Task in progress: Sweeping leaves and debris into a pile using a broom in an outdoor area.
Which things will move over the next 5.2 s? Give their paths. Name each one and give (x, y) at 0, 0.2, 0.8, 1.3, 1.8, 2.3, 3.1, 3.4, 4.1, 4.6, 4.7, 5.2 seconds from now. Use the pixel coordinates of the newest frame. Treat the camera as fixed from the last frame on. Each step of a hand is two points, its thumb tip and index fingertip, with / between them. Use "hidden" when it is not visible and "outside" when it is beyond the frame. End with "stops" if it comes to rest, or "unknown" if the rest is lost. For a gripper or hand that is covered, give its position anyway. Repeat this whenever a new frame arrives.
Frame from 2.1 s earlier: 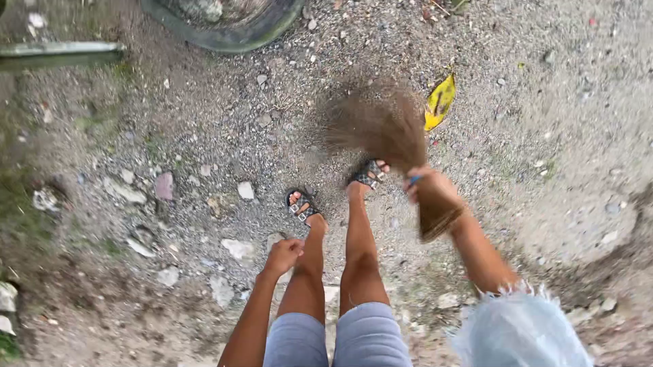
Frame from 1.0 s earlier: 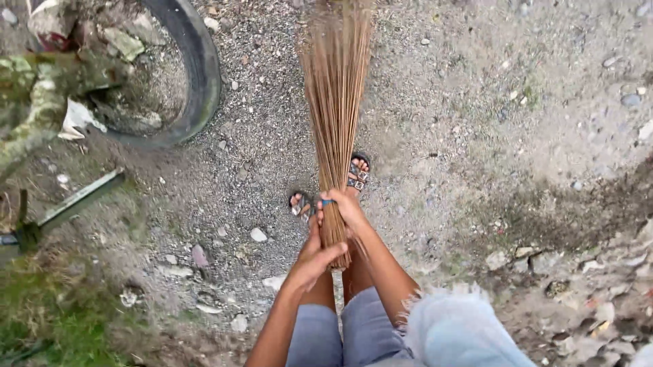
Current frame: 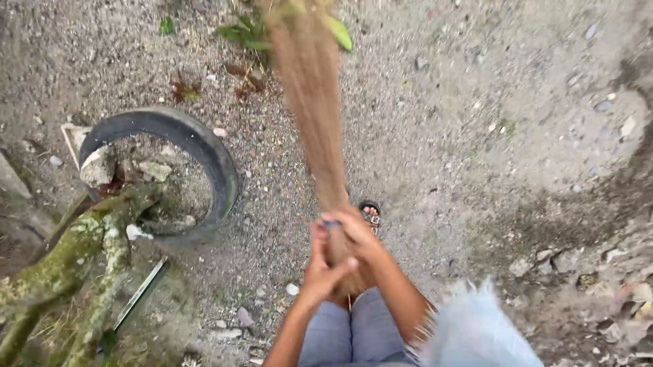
brown stick broom with blue band: (321, 153) (445, 188) (308, 42) (320, 32) (291, 151) (254, 6) (208, 33) (172, 120) (85, 79) outside outside outside
yellow leaf: (360, 171) (360, 171) (360, 171) (360, 171) (360, 171) (360, 171) (360, 171) (360, 171) outside outside outside outside
left hand: (353, 261)/(316, 225) (344, 255)/(314, 221) (313, 280)/(282, 274) (338, 253)/(316, 242) (329, 250)/(304, 250) (339, 256)/(317, 251) (284, 194)/(270, 182) (259, 162)/(252, 152) (244, 160)/(243, 157) (192, 133)/(196, 130) (171, 123)/(177, 121) (128, 143)/(136, 139)
right hand: (323, 217)/(319, 219) (420, 219)/(420, 222) (337, 126)/(340, 133) (359, 61)/(356, 65) (335, 179)/(339, 174) (290, 39)/(302, 36) (238, 77)/(250, 81) (191, 140)/(218, 130) (109, 98)/(135, 89) outside outside outside

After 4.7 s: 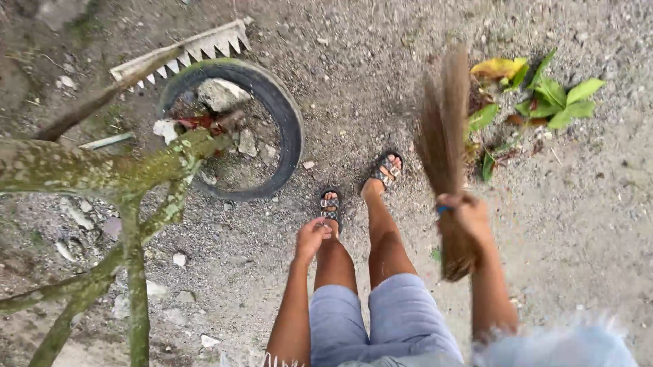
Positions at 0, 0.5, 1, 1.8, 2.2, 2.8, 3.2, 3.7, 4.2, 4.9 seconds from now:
brown stick broom with blue band: (446, 163) (385, 105) (295, 90) (387, 59) (578, 10) (540, 33) outside outside outside outside
left hand: (326, 226)/(324, 216) (297, 201)/(298, 193) (248, 171)/(250, 162) (321, 135)/(322, 130) (352, 99)/(353, 96) (321, 87)/(322, 85) (287, 11)/(292, 11) outside outside outside
right hand: (435, 196)/(437, 197) (384, 142)/(395, 144) (308, 119)/(310, 121) (397, 92)/(393, 96) (509, 65)/(497, 64) (496, 66)/(501, 91) outside outside outside outside

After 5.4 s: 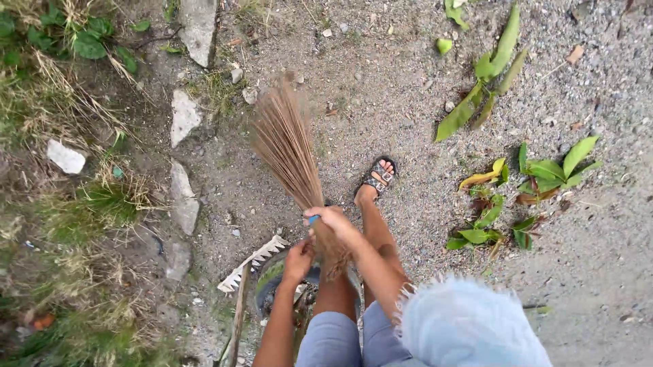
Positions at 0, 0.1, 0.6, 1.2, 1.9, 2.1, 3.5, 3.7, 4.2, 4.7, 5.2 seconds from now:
brown stick broom with blue band: (301, 178) (341, 169) (373, 171) (237, 125) (176, 115) (248, 78) (391, 125) (505, 154) (439, 264) (491, 126) (425, 279)
long pale green leaf: (484, 80) (484, 80) (484, 80) (484, 80) (484, 80) (484, 80) (484, 80) (532, 64) (607, 113) stops
left hand: (314, 248)/(316, 239) (315, 246)/(317, 236) (278, 215)/(277, 198) (157, 218)/(162, 210) (132, 211)/(139, 204) (138, 197)/(146, 187) (234, 177)/(241, 168) (253, 170)/(259, 163) (384, 312)/(374, 305) (434, 160)/(435, 142) (393, 261)/(391, 254)
right hand: (314, 209)/(313, 214) (357, 206)/(347, 202) (349, 198)/(346, 201) (236, 142)/(232, 149) (184, 121)/(174, 128) (244, 92)/(238, 101) (384, 147)/(378, 152) (484, 166)/(474, 168) (391, 262)/(386, 256) (452, 115)/(446, 118) (412, 243)/(409, 232)

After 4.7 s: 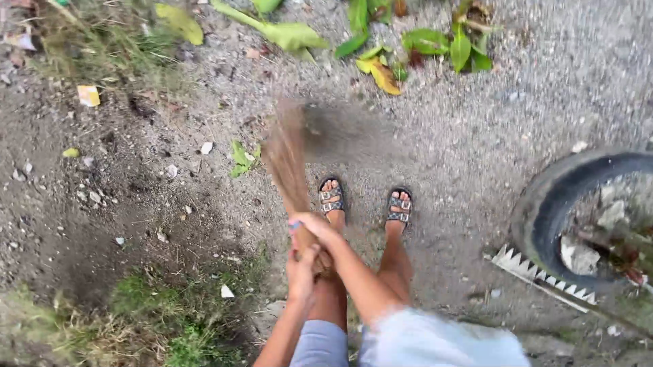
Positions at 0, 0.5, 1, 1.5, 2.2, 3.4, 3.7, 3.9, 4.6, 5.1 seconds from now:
brown stick broom with blue band: (294, 189) (472, 193) (261, 104) (453, 151) (623, 125) (403, 12) (591, 43) (515, 45) outside outside
yellow leaf: (381, 74) (381, 74) outside (176, 38) stops
sprig of broad light green leaves: (365, 12) (365, 12) (365, 12) (365, 12) (365, 12) outside outside stops
sprig of dark green leaves: (451, 46) (451, 46) (451, 46) (451, 46) (451, 46) outside outside stops
long pale green leaf: (276, 31) (276, 31) outside outside outside hidden hidden hidden hidden hidden
left hand: (320, 248)/(312, 239) (425, 267)/(422, 262) (329, 214)/(327, 203) (451, 217)/(450, 220) (576, 208)/(574, 216) (480, 145)/(474, 145) (584, 154)/(582, 157) (540, 130)/(536, 133) (606, 122)/(616, 133) (500, 122)/(493, 111)
right hand: (292, 225)/(295, 229) (421, 220)/(410, 222) (285, 180)/(291, 171) (427, 181)/(426, 181) (562, 162)/(558, 164) (459, 75)/(449, 83) (555, 94)/(553, 101) (504, 85)/(499, 95) (651, 4)/(650, 14) outside

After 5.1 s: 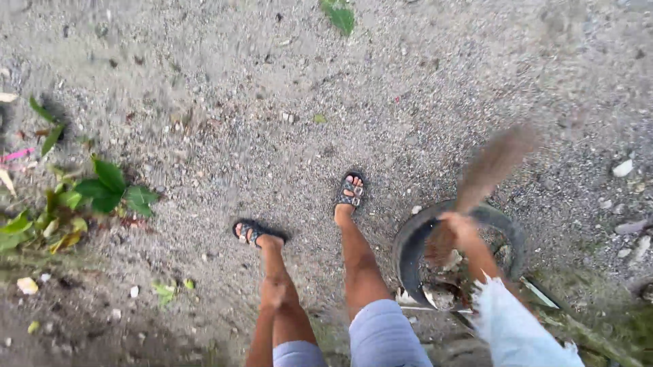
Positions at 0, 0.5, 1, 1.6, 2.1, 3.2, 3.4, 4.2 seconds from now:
brown stick broom with blue band: (474, 194) (243, 187) (335, 187) (433, 120) (235, 119) outside (276, 56) (150, 132)
single green oval leaf: (338, 15) (338, 15) (338, 15) (338, 15) (338, 15) (338, 15) (338, 15) (180, 92)
left hand: (283, 281)/(284, 265) (302, 281)/(303, 266) (301, 282)/(303, 265) (282, 234)/(284, 223) (251, 227)/(253, 217) (305, 128)/(306, 122) (289, 152)/(290, 148) (216, 219)/(218, 211)
right hand: (435, 222)/(441, 227) (353, 239)/(346, 212) (355, 240)/(354, 239) (414, 185)/(422, 178) (345, 164)/(342, 134) (428, 6)/(440, 2) (319, 96)/(321, 91) (191, 154)/(193, 149)

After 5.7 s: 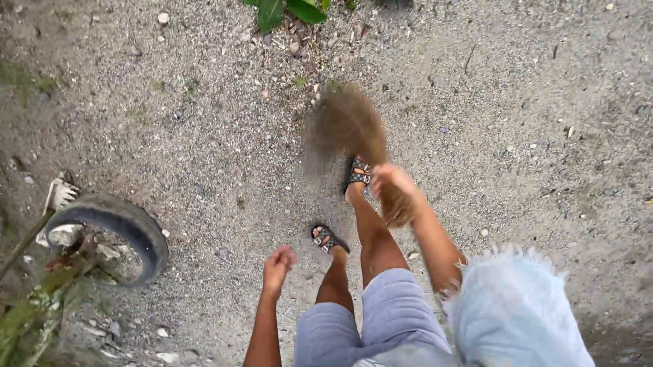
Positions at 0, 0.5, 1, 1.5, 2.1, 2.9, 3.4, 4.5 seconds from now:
brown stick broom with blue band: (367, 148) (303, 193) (363, 57) (246, 202) (248, 180) (273, 72) (279, 34) outside
sprig of dark green leaves: (286, 10) (286, 10) (286, 10) (286, 10) (286, 10) (286, 10) outside outside
left hand: (287, 258)/(292, 249) (295, 272)/(294, 261) (288, 275)/(287, 267) (274, 267)/(276, 256) (239, 256)/(250, 247) (268, 189)/(281, 172) (294, 107)/(299, 113) (243, 82)/(265, 71)
right hand: (368, 177)/(365, 182) (314, 239)/(315, 239) (361, 96)/(362, 97) (265, 217)/(263, 214) (249, 224)/(261, 225) (265, 132)/(267, 136) (298, 81)/(299, 80) (272, 57)/(273, 65)

